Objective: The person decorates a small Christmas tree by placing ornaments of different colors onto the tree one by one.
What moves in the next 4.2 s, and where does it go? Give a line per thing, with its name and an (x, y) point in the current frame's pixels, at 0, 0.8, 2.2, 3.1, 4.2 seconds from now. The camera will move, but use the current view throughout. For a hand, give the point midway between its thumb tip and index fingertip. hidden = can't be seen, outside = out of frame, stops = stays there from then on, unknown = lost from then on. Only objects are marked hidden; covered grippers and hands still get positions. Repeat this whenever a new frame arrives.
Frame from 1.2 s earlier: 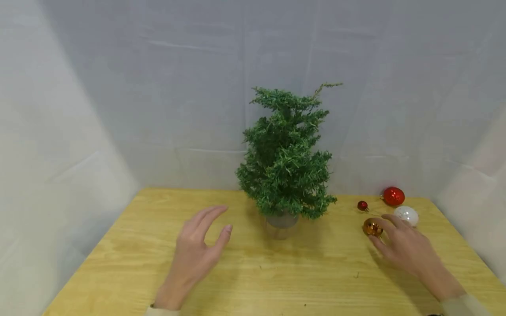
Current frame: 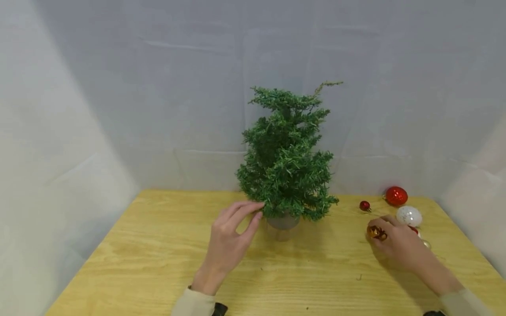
shiny copper-gold bauble: (377, 231) (372, 230) (371, 227) (358, 221) (332, 225)
left hand: (256, 210) (256, 211) (280, 217) (278, 217) (299, 236)
right hand: (359, 231) (360, 229) (361, 228) (353, 224) (329, 227)

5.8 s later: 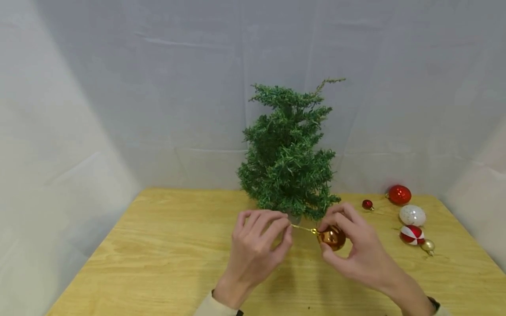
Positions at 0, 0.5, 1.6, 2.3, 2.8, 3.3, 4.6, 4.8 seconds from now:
shiny copper-gold bauble: (331, 237) (330, 241) (301, 240) (278, 202) (282, 194) (287, 194) (290, 198) (290, 198)
left hand: (282, 220) (284, 224) (276, 211) (263, 179) (263, 165) (267, 166) (246, 150) (250, 150)
right hand: (313, 237) (302, 235) (295, 217) (283, 185) (283, 167) (284, 164) (336, 172) (355, 177)

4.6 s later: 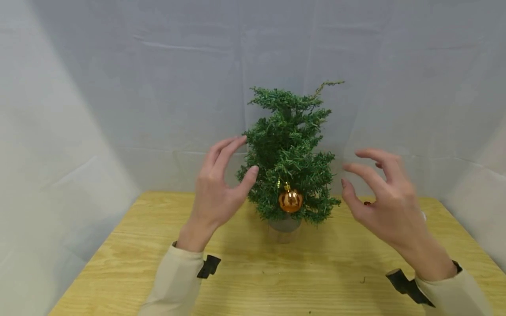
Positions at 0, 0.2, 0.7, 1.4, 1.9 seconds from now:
right hand: (335, 174) (355, 179) (396, 198) (390, 231) (393, 245)

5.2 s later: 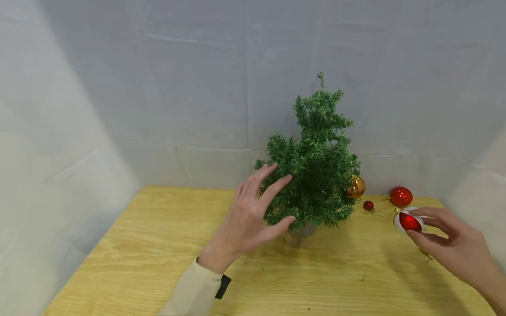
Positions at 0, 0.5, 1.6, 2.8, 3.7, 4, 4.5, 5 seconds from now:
red and white striped bauble: (409, 222) (404, 223) (373, 219) (336, 228) (340, 230) (342, 237) (353, 242) (348, 245)
left hand: (285, 197) (284, 198) (287, 203) (307, 227) (298, 223) (298, 226) (301, 227) (302, 229)
right hand: (399, 222) (396, 221) (371, 222) (331, 233) (331, 236) (330, 238) (327, 237) (311, 238)

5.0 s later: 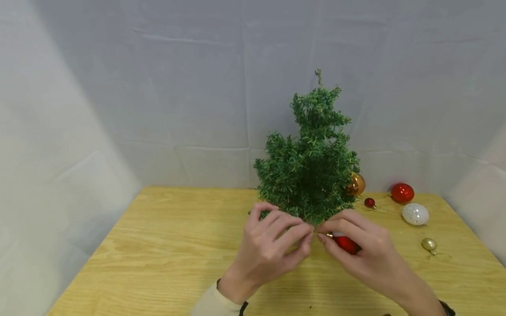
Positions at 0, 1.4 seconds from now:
red and white striped bauble: (348, 243) (307, 226)
left hand: (302, 228) (296, 200)
right hand: (311, 236) (312, 204)

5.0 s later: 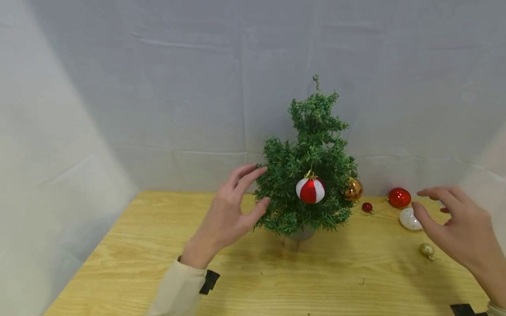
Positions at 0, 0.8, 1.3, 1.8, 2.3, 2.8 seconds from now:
small pale gold bauble: (426, 249) (429, 250) (430, 250) (439, 245) (438, 238) (435, 239)
right hand: (406, 199) (406, 240) (409, 249) (417, 243) stops

